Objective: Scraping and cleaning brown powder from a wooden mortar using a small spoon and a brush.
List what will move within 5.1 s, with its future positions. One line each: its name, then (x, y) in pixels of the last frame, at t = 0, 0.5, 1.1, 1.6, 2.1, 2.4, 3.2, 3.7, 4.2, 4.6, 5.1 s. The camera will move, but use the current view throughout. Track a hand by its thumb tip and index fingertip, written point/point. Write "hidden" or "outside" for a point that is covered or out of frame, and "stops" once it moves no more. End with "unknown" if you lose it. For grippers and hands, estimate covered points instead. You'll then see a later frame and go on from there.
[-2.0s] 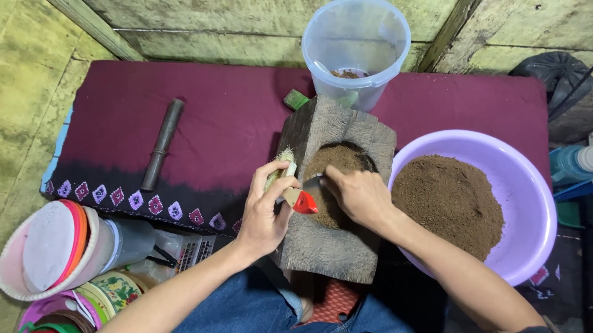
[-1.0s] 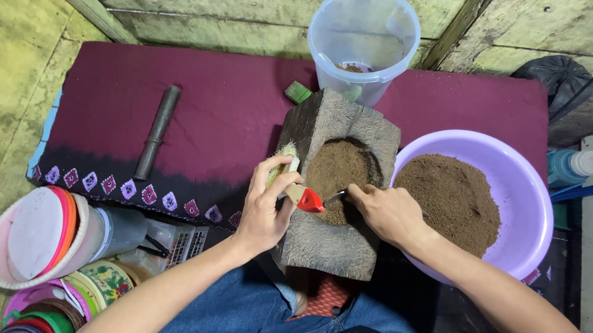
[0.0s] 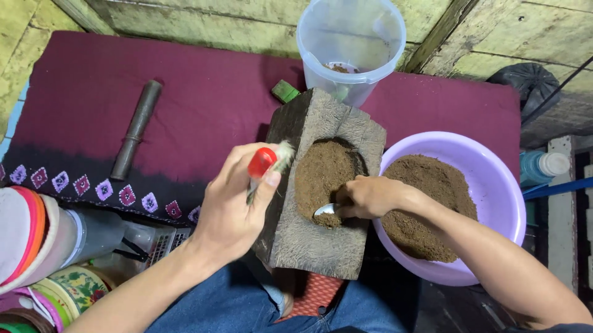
paintbrush with red-tipped handle: (269, 166) (374, 217) (384, 207) (440, 190) (464, 180) (463, 189) (457, 178) (449, 176) (450, 168) (440, 138) (441, 142)
small metal spoon: (331, 209) (381, 186) (438, 213) (457, 221) (485, 256) (460, 244) (450, 253) (439, 235) (446, 223) (445, 221) (465, 226)
left hand: (275, 174)/(279, 158) (362, 236)/(356, 225) (380, 224)/(366, 221) (442, 201)/(430, 198) (463, 190)/(456, 190) (464, 198)/(458, 200) (465, 185)/(460, 188) (451, 187)/(443, 188) (452, 179)/(441, 181) (444, 142)/(442, 144) (449, 147)/(448, 146)
right hand: (336, 218)/(355, 216) (382, 191)/(398, 202) (439, 220)/(446, 234) (464, 230)/(460, 235) (495, 270)/(497, 260) (467, 246)/(461, 242) (454, 258)/(454, 260) (448, 244)/(442, 236) (453, 229)/(449, 227) (447, 225)/(444, 223) (472, 231)/(466, 227)

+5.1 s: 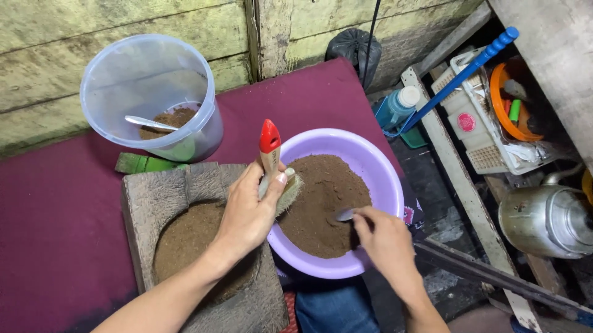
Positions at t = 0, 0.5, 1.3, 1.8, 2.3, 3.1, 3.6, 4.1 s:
small metal spoon: (351, 215) (343, 215) (353, 190) (314, 177) (319, 165) (334, 225) (331, 210) (301, 203)
left hand: (282, 175)/(286, 169) (283, 176)/(287, 167) (285, 182)/(291, 178) (287, 189)/(290, 183) (274, 210)/(272, 168) (274, 205)/(274, 173) (268, 198)/(266, 168) (269, 196)/(267, 167)
right hand: (357, 217)/(353, 213) (352, 220)/(350, 214) (359, 194)/(356, 190) (320, 180)/(316, 175) (326, 167)/(322, 162) (340, 225)/(337, 219) (338, 214)/(336, 208) (309, 209)/(306, 202)

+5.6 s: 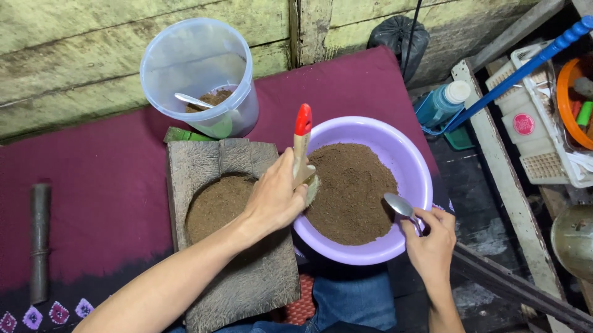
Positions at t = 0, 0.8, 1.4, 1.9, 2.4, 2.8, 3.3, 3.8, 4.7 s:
paintbrush with red-tipped handle: (302, 157) (320, 154) (313, 155) (329, 176) (257, 138) (220, 150) (142, 184) (133, 255) (158, 237)
small metal spoon: (404, 209) (439, 211) (432, 211) (429, 211) (448, 212) (426, 204) (398, 191) (250, 189) (246, 182)
purple plastic basin of brown powder: (359, 191) (387, 183) (387, 183) (387, 182) (385, 184) (359, 185) (348, 188) stops
left hand: (298, 187)/(298, 172) (306, 178)/(316, 167) (318, 165)/(310, 146) (330, 187)/(328, 168) (284, 151)/(264, 130) (247, 161)/(230, 143) (180, 183)/(149, 166) (147, 229)/(135, 240) (180, 231)/(157, 229)
right hand: (406, 223)/(414, 210) (427, 227)/(424, 209) (426, 227)/(435, 243) (417, 225)/(423, 239) (423, 231)/(424, 206) (402, 225)/(403, 202) (390, 203)/(399, 213) (277, 200)/(258, 188) (263, 186)/(258, 180)

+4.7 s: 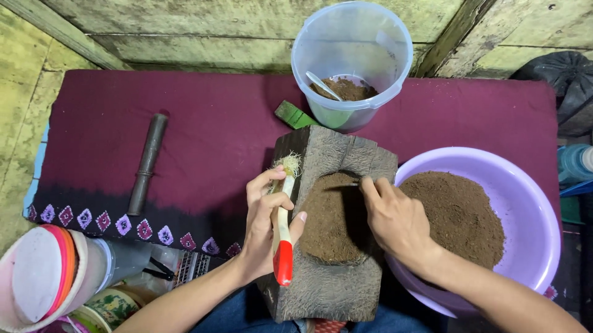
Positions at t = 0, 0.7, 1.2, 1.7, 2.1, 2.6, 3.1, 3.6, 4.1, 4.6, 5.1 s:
small metal spoon: (358, 183) (352, 195) (347, 204) (349, 192) (348, 180) (371, 188) (366, 212) (347, 210) (351, 192) (337, 177) (332, 179)
left hand: (302, 215)/(290, 208) (301, 214)/(304, 220) (305, 216)/(309, 218) (302, 215)/(295, 225) (302, 214)/(294, 225) (302, 216)/(294, 225) (301, 214)/(298, 225) (302, 214)/(293, 224) stops
right hand: (374, 194)/(371, 186) (377, 206)/(363, 185) (372, 218)/(360, 202) (372, 206)/(363, 192) (376, 198)/(363, 181) (380, 201)/(366, 181) (373, 225)/(361, 206) (375, 224)/(362, 210) (369, 206)/(360, 189) (362, 189)/(353, 175) (354, 193)/(348, 181)

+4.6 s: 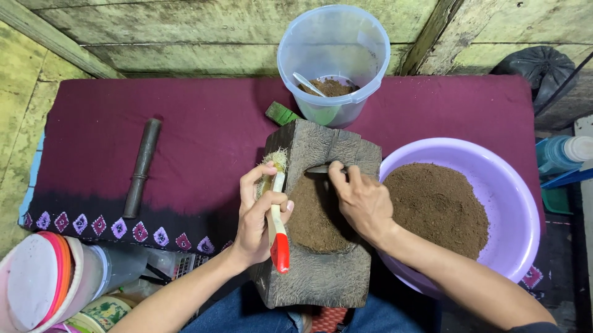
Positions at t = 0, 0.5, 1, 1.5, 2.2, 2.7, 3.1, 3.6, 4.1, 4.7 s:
small metal spoon: (325, 169) (320, 172) (320, 193) (310, 206) (307, 220) (308, 204) (325, 186) (324, 195) (317, 200) (321, 183)
right hand: (349, 180)/(340, 167) (342, 184)/(335, 173) (336, 201)/(327, 190) (330, 215)/(314, 205) (329, 224)/(325, 226) (322, 212)/(317, 213) (347, 191)/(333, 183) (347, 203)/(332, 197) (339, 205)/(329, 204) (342, 194)/(332, 186)

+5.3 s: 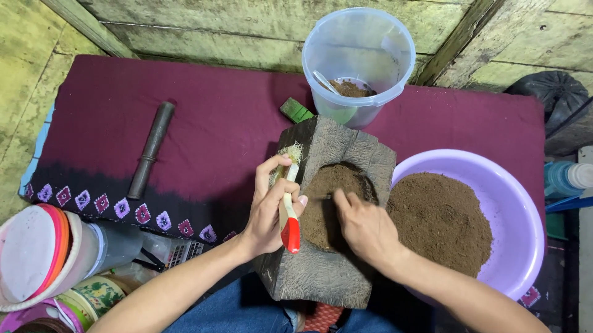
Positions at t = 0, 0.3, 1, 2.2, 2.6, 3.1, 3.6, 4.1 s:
small metal spoon: (328, 197) (325, 204) (327, 226) (319, 233) (314, 221) (315, 222) (321, 185) (326, 181)
right hand: (347, 208)/(339, 203) (340, 211)/(340, 212) (353, 224)/(336, 221) (344, 231)/(337, 228) (340, 221)/(330, 218) (336, 225)/(332, 219) (340, 194)/(340, 191) (342, 197)/(344, 189)

